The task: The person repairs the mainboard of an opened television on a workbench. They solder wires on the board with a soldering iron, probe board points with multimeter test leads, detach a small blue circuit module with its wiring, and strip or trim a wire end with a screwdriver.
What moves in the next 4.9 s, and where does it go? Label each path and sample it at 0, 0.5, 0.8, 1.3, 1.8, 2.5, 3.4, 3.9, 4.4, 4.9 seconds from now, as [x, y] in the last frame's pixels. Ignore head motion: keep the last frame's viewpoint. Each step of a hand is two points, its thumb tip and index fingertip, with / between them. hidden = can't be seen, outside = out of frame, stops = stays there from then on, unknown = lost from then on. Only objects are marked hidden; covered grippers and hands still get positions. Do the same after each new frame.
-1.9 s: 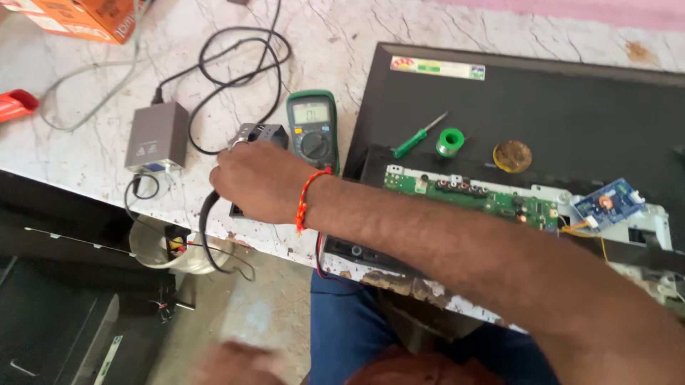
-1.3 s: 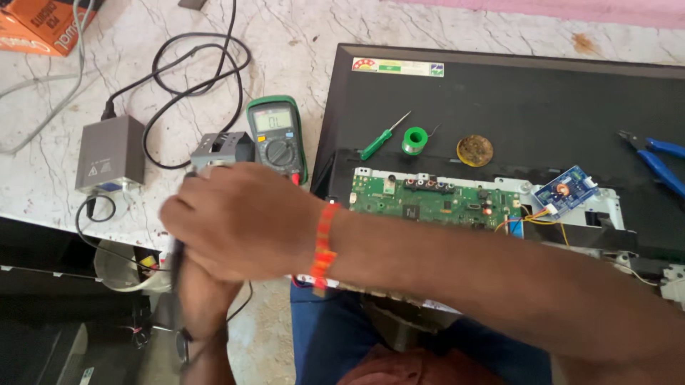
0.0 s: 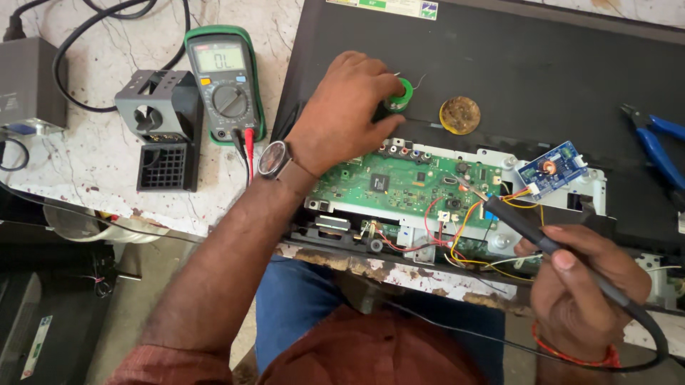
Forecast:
black soldering iron: [548, 246] [549, 256] [533, 262] [507, 263] [484, 303] [458, 292] [451, 296] [446, 298] stops
green solder wire spool: [397, 94] [345, 194] [355, 205] [369, 223] [382, 238] hidden hidden hidden hidden [388, 229]
left hand: [396, 120]/[395, 96] [352, 204]/[361, 173] [391, 235]/[396, 204] [391, 240]/[397, 221] [396, 252]/[402, 229] [400, 255]/[402, 233] stops
right hand: [568, 257]/[553, 239] [570, 273]/[558, 250] [556, 276]/[549, 255] [520, 282]/[526, 258] [495, 333]/[508, 310] [458, 317]/[460, 296] [450, 325]/[453, 301] stops

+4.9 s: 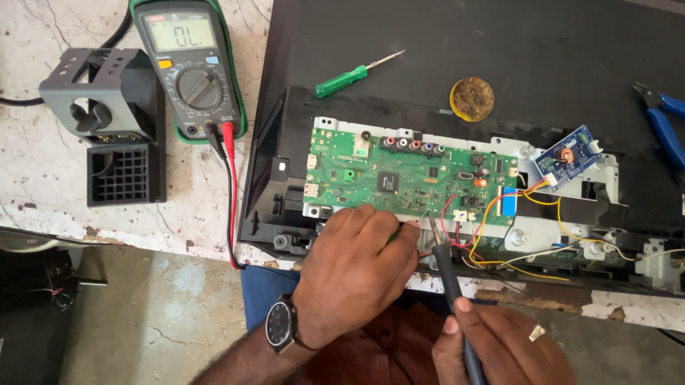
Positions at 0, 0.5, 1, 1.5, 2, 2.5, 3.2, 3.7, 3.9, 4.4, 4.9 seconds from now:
left hand: [413, 255]/[412, 232] [417, 246]/[414, 225] [416, 249]/[416, 227] [416, 248]/[416, 226] [418, 245]/[419, 221] [412, 241]/[414, 217] [411, 243]/[412, 216] [411, 245]/[413, 222] unknown
right hand: [457, 322]/[461, 302] [459, 316]/[462, 300] [456, 317]/[460, 300] [447, 320]/[446, 299] [446, 321]/[443, 300] [446, 322]/[444, 300] [445, 321]/[444, 299] [447, 318]/[451, 304] [450, 319]/[455, 303] [446, 319]/[445, 300] [446, 318]/[442, 300]

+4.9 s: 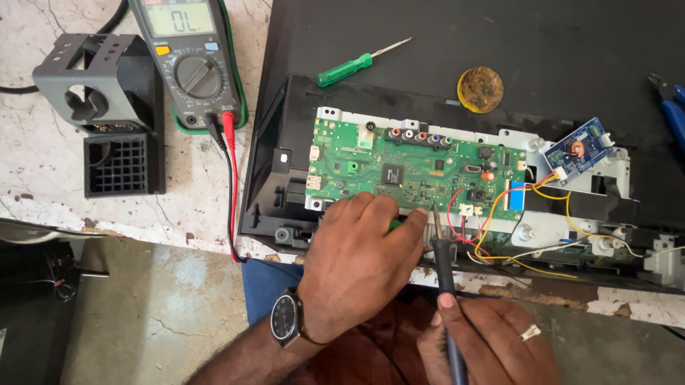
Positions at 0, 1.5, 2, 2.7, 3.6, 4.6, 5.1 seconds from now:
black soldering iron: [446, 289] [454, 292] [537, 280] [589, 302] [617, 314] [534, 274] [496, 288]
green solder wire spool: [395, 224] [390, 225] [223, 310] [192, 201] stops
left hand: [418, 241]/[422, 214] [415, 239]/[418, 210] [244, 263]/[236, 253] [211, 228]/[175, 192] [497, 285]/[521, 284] [403, 216]/[414, 199] [415, 215]/[414, 208]
right hand: [450, 313]/[446, 295] [452, 319]/[457, 303] [514, 289]/[533, 275] [640, 331]/[580, 316] [638, 356]/[632, 324] [541, 313]/[555, 289] [498, 320]/[511, 303]

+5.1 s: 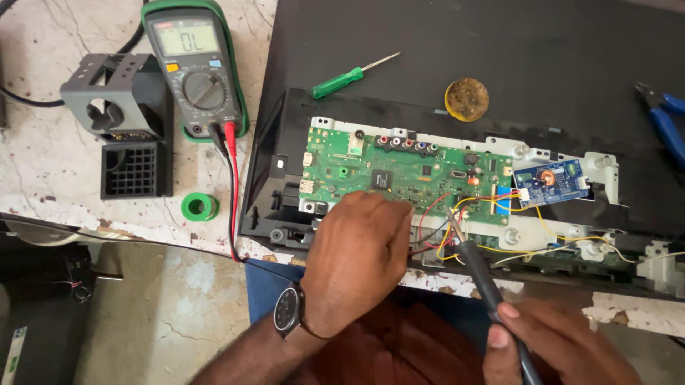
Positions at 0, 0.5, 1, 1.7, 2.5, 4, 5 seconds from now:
black soldering iron: [490, 295] [464, 290] [461, 285] [456, 286] [515, 293] [82, 185] [97, 132]
left hand: [407, 221]/[406, 215] [412, 229]/[410, 215] [414, 230]/[410, 215] [414, 229]/[409, 216] [417, 224]/[404, 224] [141, 338]/[146, 305] [432, 243]/[436, 192]
right hand: [492, 326]/[505, 310] [460, 317]/[473, 298] [461, 310]/[471, 290] [460, 305]/[467, 295] [515, 332]/[532, 322] [100, 167]/[92, 144] [543, 208]/[523, 152]

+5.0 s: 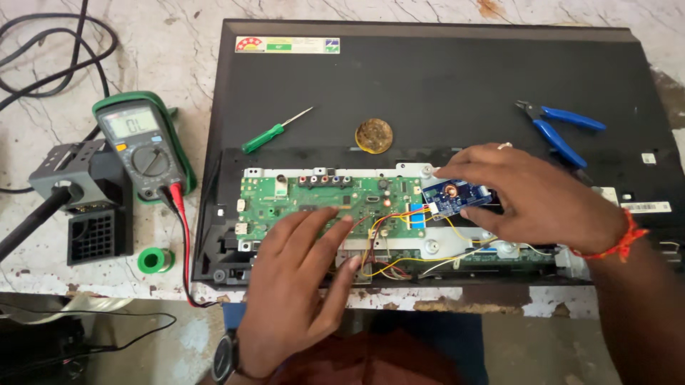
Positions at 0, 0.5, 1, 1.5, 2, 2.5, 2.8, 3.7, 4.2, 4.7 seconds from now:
small blue circuit module with wires: [458, 196] [502, 183] [591, 207] [554, 188] [511, 283] [400, 373] [411, 345] [405, 335] [415, 324] [481, 310]
left hand: [351, 264]/[343, 218] [367, 260]/[353, 210] [408, 263]/[392, 202] [340, 242]/[357, 223] [275, 316]/[292, 294] [332, 376]/[335, 305] [304, 353]/[306, 316] [388, 355]/[381, 307] [400, 346]/[388, 303] [357, 312]/[333, 286]
right hand: [460, 218]/[434, 172] [498, 198]/[500, 182] [593, 219]/[633, 173] [567, 201]/[599, 158] [516, 279]/[554, 239] [412, 380]/[427, 336] [421, 355]/[438, 319] [416, 352]/[419, 311] [447, 340]/[450, 295] [504, 332]/[532, 288]

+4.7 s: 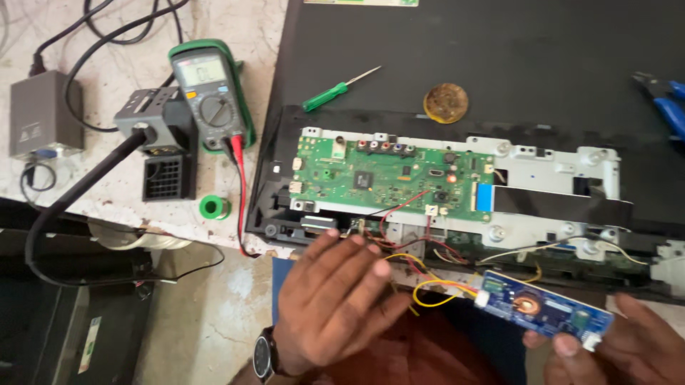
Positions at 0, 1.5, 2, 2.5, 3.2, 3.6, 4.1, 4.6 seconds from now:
small blue circuit module with wires: [543, 310] [551, 312] [510, 287] [495, 302] [499, 254] [500, 210] stops
left hand: [406, 289]/[387, 258] [364, 360]/[362, 338] [300, 312]/[301, 297] [346, 362]/[353, 324] [429, 270]/[438, 261] [433, 219]/[449, 217] [435, 221]/[449, 208] [440, 218]/[450, 208]
right hand: [567, 339]/[615, 298] [576, 326]/[610, 290] [537, 302]/[559, 256] [522, 317]/[544, 271] [516, 264]/[533, 237] [526, 204]/[530, 172] [519, 201]/[525, 170] [521, 204]/[533, 172]

